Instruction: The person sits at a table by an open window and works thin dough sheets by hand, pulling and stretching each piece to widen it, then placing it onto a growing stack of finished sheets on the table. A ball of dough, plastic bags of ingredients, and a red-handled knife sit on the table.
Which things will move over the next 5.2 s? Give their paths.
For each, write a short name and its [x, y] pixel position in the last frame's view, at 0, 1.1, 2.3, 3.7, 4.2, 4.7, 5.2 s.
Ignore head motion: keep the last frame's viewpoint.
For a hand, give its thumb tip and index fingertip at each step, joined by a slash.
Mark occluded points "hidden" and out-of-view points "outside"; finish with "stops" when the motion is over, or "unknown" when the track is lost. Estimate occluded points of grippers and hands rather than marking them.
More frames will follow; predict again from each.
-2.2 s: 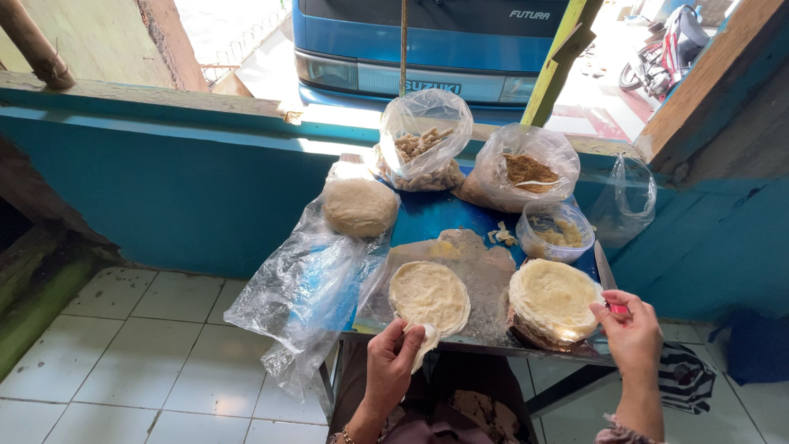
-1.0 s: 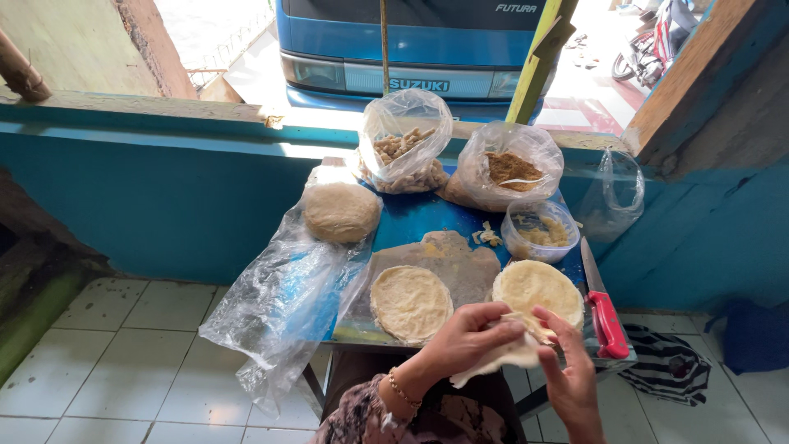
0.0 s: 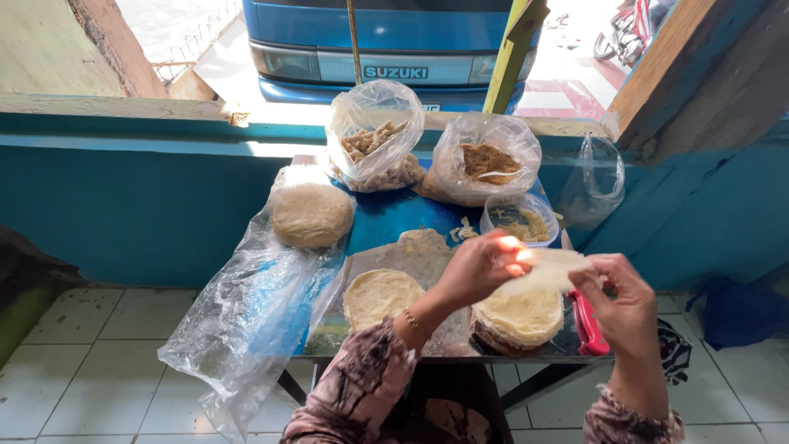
thin round dough sheet: [545, 269] [522, 297] stops
thin round dough sheet: [382, 300] [382, 300] [401, 299] [395, 295] [418, 314] [416, 334] [429, 316]
left hand: [521, 273]/[517, 259] [499, 328]/[503, 317] [405, 322]/[391, 303] [404, 315]/[386, 301] [419, 327]/[407, 291] [402, 348]/[390, 304] [386, 338]/[373, 295]
right hand: [575, 277]/[577, 269] [571, 341]/[551, 311] [416, 330]/[419, 312] [417, 287]/[420, 283] [427, 303]/[424, 300] [431, 294]/[426, 298] [455, 270]/[459, 268]

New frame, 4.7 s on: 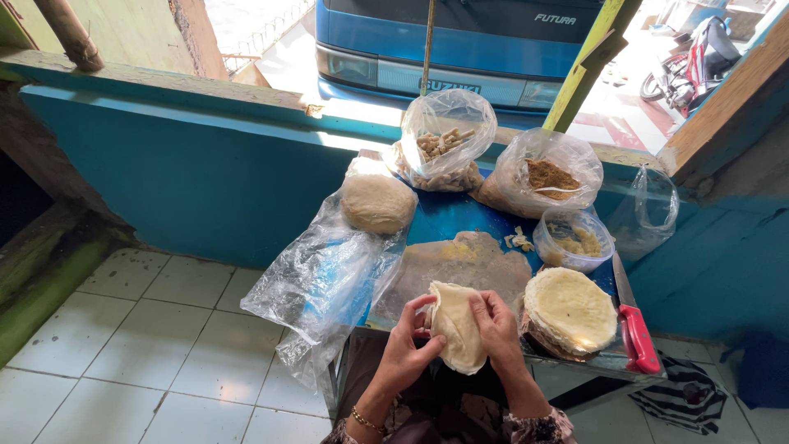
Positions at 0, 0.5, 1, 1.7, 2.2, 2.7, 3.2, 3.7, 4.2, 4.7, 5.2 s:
thin round dough sheet: [460, 327] [476, 311] [546, 298] [568, 306] [569, 293] [566, 306] stops
thin round dough sheet: hidden hidden [434, 320] [436, 319] [438, 320] [436, 320] [436, 320] [440, 316] [440, 317] [440, 317] [465, 341]
left hand: [443, 339]/[435, 296] [431, 327]/[422, 285] [412, 308]/[408, 282] [412, 310]/[408, 284] [413, 309]/[410, 285] [413, 310]/[410, 285] [414, 310]/[411, 286] [422, 305]/[419, 281] [419, 305]/[418, 281] [419, 307]/[416, 282] [455, 321]/[461, 292]
right hand: [471, 295]/[465, 299] [500, 274]/[503, 274] [541, 261]/[549, 256] [590, 278]/[599, 275] [589, 248]/[587, 246] [592, 283]/[602, 274] [597, 321]/[607, 302] [581, 325]/[591, 310] [549, 318]/[556, 314] [547, 309]/[551, 306] [485, 329]/[483, 292]

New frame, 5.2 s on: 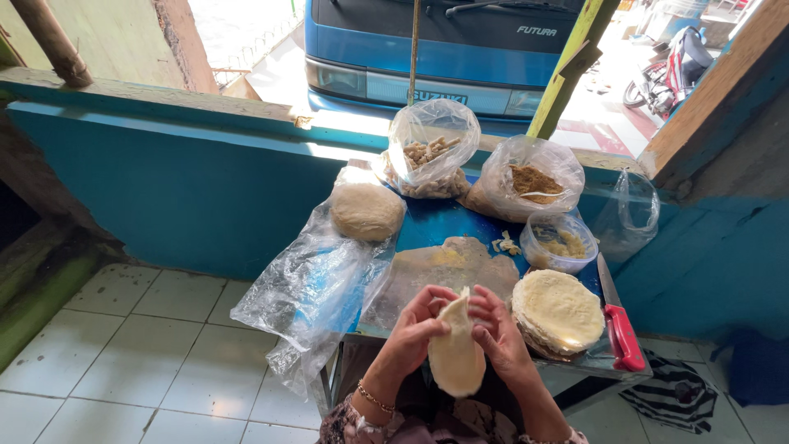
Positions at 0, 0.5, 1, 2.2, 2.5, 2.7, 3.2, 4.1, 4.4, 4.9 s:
thin round dough sheet: [456, 345] [459, 328] [451, 315] [453, 322] [453, 321] [460, 331] [451, 340] [553, 278] [553, 304] [554, 307]
left hand: [446, 326]/[451, 296] [426, 334]/[429, 316] [428, 334]/[431, 326] [440, 346]/[433, 338] [451, 342]/[448, 334] [455, 348]/[453, 336] [429, 342]/[430, 335] [392, 320]/[390, 311] stops
right hand: [476, 332]/[473, 296] [485, 292]/[484, 287] [441, 341]/[448, 326] [459, 345]/[456, 344] [462, 346]/[466, 335] [461, 330]/[469, 330] [465, 324]/[464, 314] [574, 255]/[568, 248] [576, 276]/[575, 277] [588, 280]/[593, 279]

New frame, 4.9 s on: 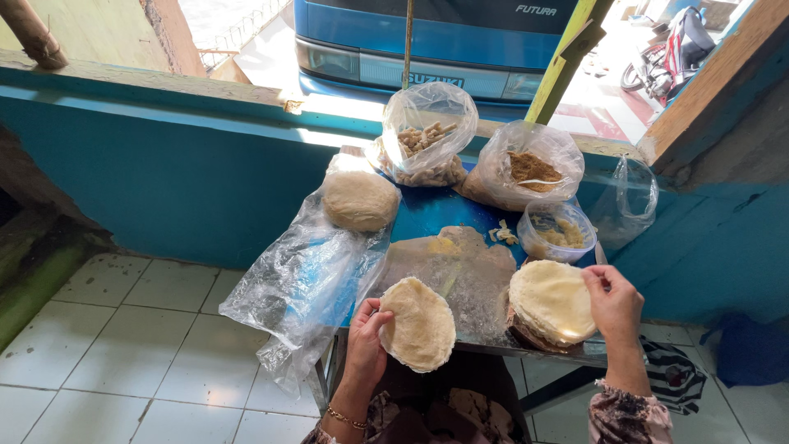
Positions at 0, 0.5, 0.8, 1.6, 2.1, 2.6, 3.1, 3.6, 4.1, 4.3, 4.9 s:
layered round dough sheets: [417, 324] [417, 325] [418, 325] [433, 326] [469, 334] [456, 319] [459, 321] [459, 320] [458, 326] [454, 329] [521, 310]
left hand: [389, 312]/[386, 304] [389, 313]/[386, 303] [390, 313]/[387, 305] [416, 310]/[413, 302] [426, 327]/[436, 326] [430, 336]/[440, 332] [438, 343]/[438, 341] [437, 341]/[438, 339] [441, 340]/[442, 334] [436, 334]/[436, 328] [406, 299]/[405, 296]
right hand: [585, 269]/[590, 267] [587, 285]/[594, 279] [548, 267]/[547, 260] [536, 291]/[542, 278] [489, 309]/[485, 302] [447, 333]/[452, 322] [452, 352]/[456, 344] [455, 353]/[460, 345] [469, 333]/[467, 332] [490, 317]/[483, 314] [547, 297]/[544, 291]

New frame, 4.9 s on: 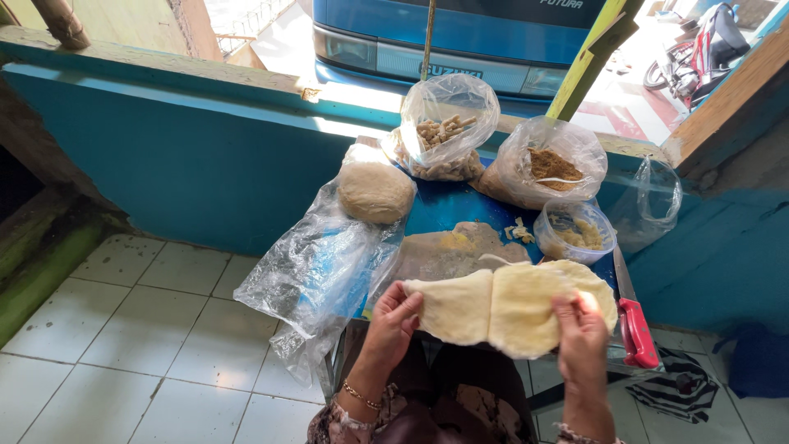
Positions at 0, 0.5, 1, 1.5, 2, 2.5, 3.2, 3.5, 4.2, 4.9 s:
thin round dough sheet: [449, 307] [472, 271] [457, 296] stops
layered round dough sheets: [533, 310] [586, 329] [475, 294] [460, 321] [462, 323] [462, 321] [462, 320] [462, 321] [464, 341] [471, 337]
left hand: [416, 293]/[416, 290] [455, 268]/[455, 259] [449, 306]/[463, 300] [440, 343]/[455, 333] [441, 348]/[450, 343] [448, 349]/[450, 346] [448, 347]/[449, 350] [444, 351]/[452, 348] [434, 336]/[439, 335] [447, 328]/[442, 313]
right hand: [559, 298]/[557, 292] [620, 303]/[620, 297] [484, 302]/[484, 297] [461, 351]/[465, 341] [462, 369]/[467, 352] [465, 351]/[464, 351] [459, 348]/[458, 348] [457, 358]/[461, 349] [469, 359]/[469, 353] [486, 340]/[477, 335]

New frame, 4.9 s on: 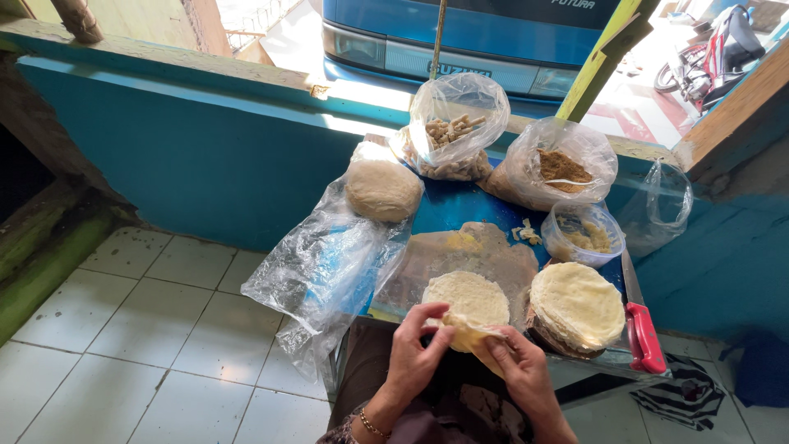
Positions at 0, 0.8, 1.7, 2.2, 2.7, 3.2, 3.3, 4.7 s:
layered round dough sheets: [475, 338] [489, 373] [484, 317] [471, 339] [471, 330] [474, 330] [473, 331] [470, 337]
left hand: [451, 328]/[446, 312] [505, 265]/[509, 260] [456, 318]/[458, 318] [461, 337]/[464, 330] [462, 337]/[462, 329] [465, 342]/[462, 328] [466, 344]/[462, 328] [466, 323]/[465, 318]
right hand: [490, 341]/[481, 335] [504, 344]/[493, 339] [488, 292]/[498, 276] [468, 337]/[472, 327] [473, 340]/[473, 326] [474, 344]/[475, 335] [474, 346]/[474, 336] [479, 332]/[479, 324]

